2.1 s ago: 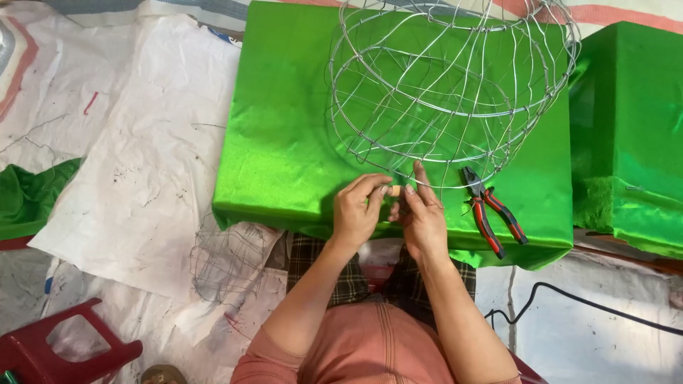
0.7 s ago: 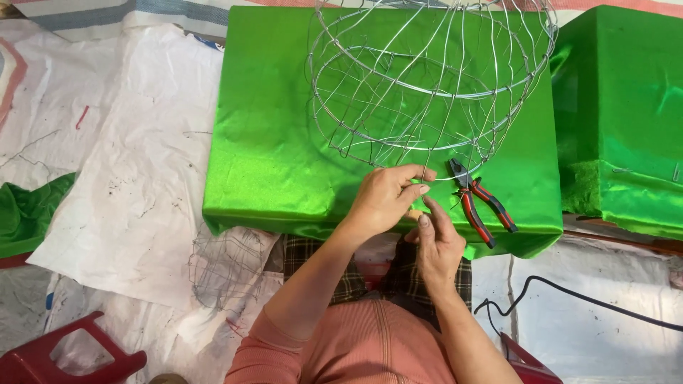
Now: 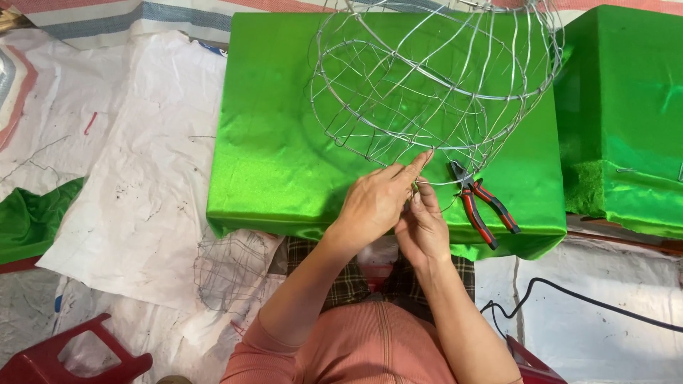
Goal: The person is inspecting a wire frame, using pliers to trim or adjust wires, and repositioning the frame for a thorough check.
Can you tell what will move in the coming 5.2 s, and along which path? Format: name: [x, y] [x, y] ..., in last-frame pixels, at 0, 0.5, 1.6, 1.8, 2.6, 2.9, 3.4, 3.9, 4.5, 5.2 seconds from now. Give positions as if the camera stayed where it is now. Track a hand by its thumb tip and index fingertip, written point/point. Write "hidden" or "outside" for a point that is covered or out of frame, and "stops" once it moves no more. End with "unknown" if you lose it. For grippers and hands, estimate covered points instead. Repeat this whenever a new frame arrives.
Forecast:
round silver wire frame: [435, 81] [440, 87] [425, 81] [431, 81] [432, 79] [431, 75] [424, 71] [426, 85] [421, 97] [421, 99]
left hand: [405, 192]/[425, 155] [409, 207]/[436, 162] [395, 179]/[394, 155] [398, 176]/[400, 155] [403, 179]/[403, 150] [403, 172]/[401, 145] [394, 174]/[396, 144] [394, 189]/[396, 163] [367, 204]/[382, 203] [381, 203]/[380, 197]
right hand: [417, 198]/[418, 182] [421, 191]/[427, 184] [413, 194]/[417, 175] [413, 195]/[419, 176] [446, 237]/[451, 226] [415, 189]/[420, 176] [411, 180]/[420, 183] [405, 189]/[411, 193] [401, 210]/[402, 215] [398, 214]/[396, 213]

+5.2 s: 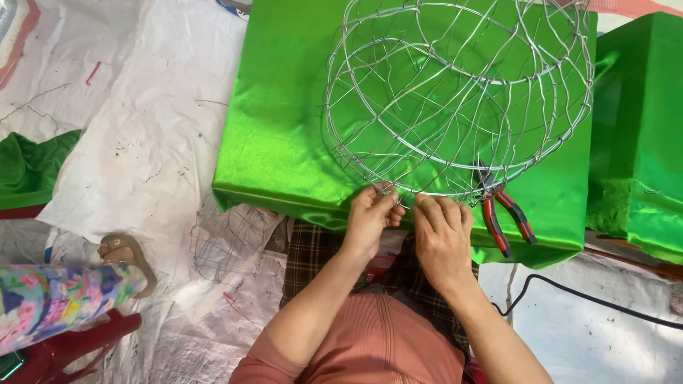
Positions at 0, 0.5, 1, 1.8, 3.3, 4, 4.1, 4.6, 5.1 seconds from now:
round silver wire frame: [457, 90] [440, 90] [437, 87] [433, 86] [425, 88] [437, 97] [433, 98] [441, 106] [443, 106]
red and black pliers: [497, 204] [490, 196] [484, 268] [405, 243] [408, 230] [409, 260] [409, 250] [414, 241] [409, 233]
left hand: [396, 195]/[396, 189] [385, 197]/[379, 192] [377, 194]/[368, 183] [374, 196]/[373, 189] [370, 189]/[365, 181] [366, 198]/[360, 187] [368, 198]/[362, 186] [377, 204]/[361, 188] [375, 208]/[364, 194]
right hand: [416, 209]/[414, 208] [478, 221]/[499, 213] [489, 285]/[492, 290] [405, 285]/[409, 270] [410, 263]/[402, 255] [405, 298]/[402, 287] [404, 286]/[400, 276] [416, 272]/[410, 264] [415, 265]/[416, 264]

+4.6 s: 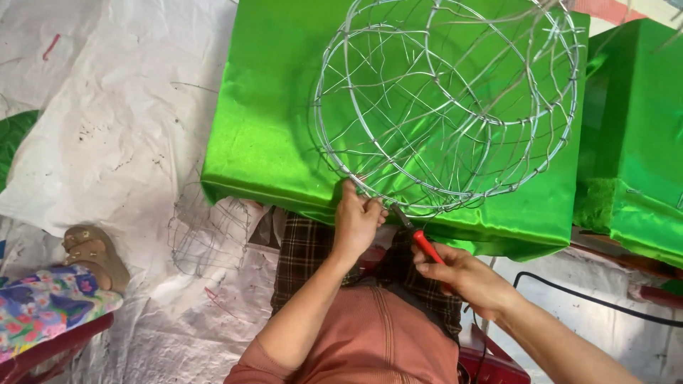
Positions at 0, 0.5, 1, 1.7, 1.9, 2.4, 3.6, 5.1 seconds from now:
round silver wire frame: [446, 101] [448, 102] [446, 102] [448, 105] [445, 107] [428, 99] [443, 79] [427, 86]
red and black pliers: [419, 238] [416, 231] [420, 223] [433, 241] [435, 260] [437, 271] [408, 240] [400, 225]
left hand: [377, 200]/[360, 182] [375, 204]/[363, 189] [376, 201]/[367, 184] [384, 231]/[379, 223] [395, 223]/[401, 202] [387, 216]/[389, 198] [410, 193]/[402, 179] [377, 203]/[376, 194]
right hand: [418, 269]/[412, 260] [420, 262]/[419, 261] [424, 253]/[426, 255] [437, 279]/[433, 271] [434, 296]/[432, 289] [432, 306]/[430, 299] [406, 287]/[392, 242] [407, 254]/[400, 245]

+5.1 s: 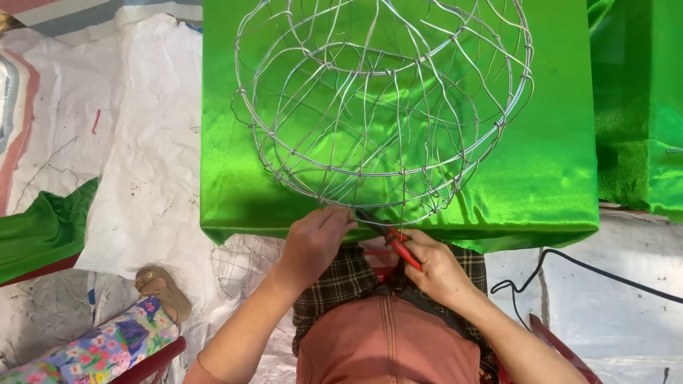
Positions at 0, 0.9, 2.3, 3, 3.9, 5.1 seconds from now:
round silver wire frame: [382, 94] [394, 105] [400, 112] [403, 111] [406, 92] [382, 81]
red and black pliers: [394, 237] [401, 307] [393, 277] [398, 266] [464, 298] [411, 238]
left hand: [357, 223]/[352, 215] [367, 231]/[363, 229] [362, 237]/[352, 239] [373, 236]/[358, 249] [365, 210]/[390, 174] [360, 216]/[369, 141]
right hand: [405, 267]/[396, 257] [412, 357]/[384, 321] [406, 314]/[401, 306] [420, 288]/[419, 282] [435, 318]/[436, 320] [403, 292]/[393, 241]

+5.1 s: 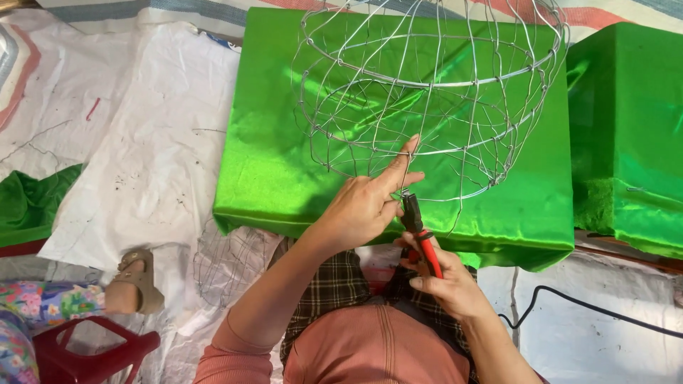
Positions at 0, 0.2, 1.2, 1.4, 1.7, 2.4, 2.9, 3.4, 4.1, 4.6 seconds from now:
round silver wire frame: [429, 87] [429, 89] [428, 98] [428, 100] [430, 100] [429, 98] [428, 104] [429, 109] [440, 113] [442, 109]
red and black pliers: [422, 237] [421, 238] [417, 239] [415, 240] [414, 240] [417, 255] [421, 244] [468, 285] [448, 224] [443, 224]
left hand: [389, 203]/[412, 135] [391, 206]/[412, 137] [395, 188]/[408, 148] [392, 187]/[405, 148] [387, 183]/[402, 150] [403, 197]/[409, 154] [396, 209]/[413, 158] [397, 209]/[414, 158] [405, 219]/[422, 173] [406, 217]/[421, 167]
right hand: [411, 285]/[404, 239] [416, 293]/[403, 246] [438, 295]/[407, 268] [428, 296]/[402, 272] [415, 293]/[394, 273] [408, 294]/[397, 263] [419, 268]/[413, 249] [477, 303]/[475, 286] [501, 255]/[468, 228] [470, 245]/[472, 231]

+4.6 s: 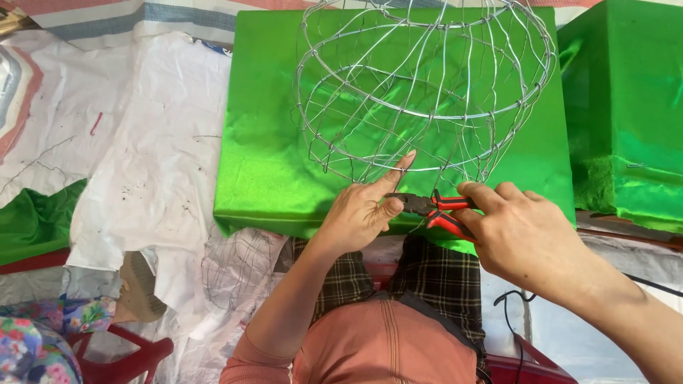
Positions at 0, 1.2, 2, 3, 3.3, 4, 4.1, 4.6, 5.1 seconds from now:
round silver wire frame: [425, 94] [424, 89] [420, 87] [401, 77] [388, 78] [398, 76] [400, 75] [390, 62] [392, 69]
red and black pliers: [438, 210] [458, 205] [469, 212] [465, 179] stops
left hand: [394, 202]/[411, 154] [403, 193]/[416, 141] [395, 195]/[407, 156] [410, 185]/[407, 166] [413, 186]/[399, 180] [418, 180]/[394, 190] [418, 175]/[395, 190] [398, 159]/[383, 182] [398, 162]/[384, 184]
right hand: [464, 229]/[466, 215] [480, 238]/[465, 218] [475, 253]/[465, 226] [435, 175]/[438, 181] [424, 175]/[425, 184] [419, 188]/[424, 179] [415, 186]/[423, 173] [410, 195]/[420, 183] [454, 204]/[474, 193]

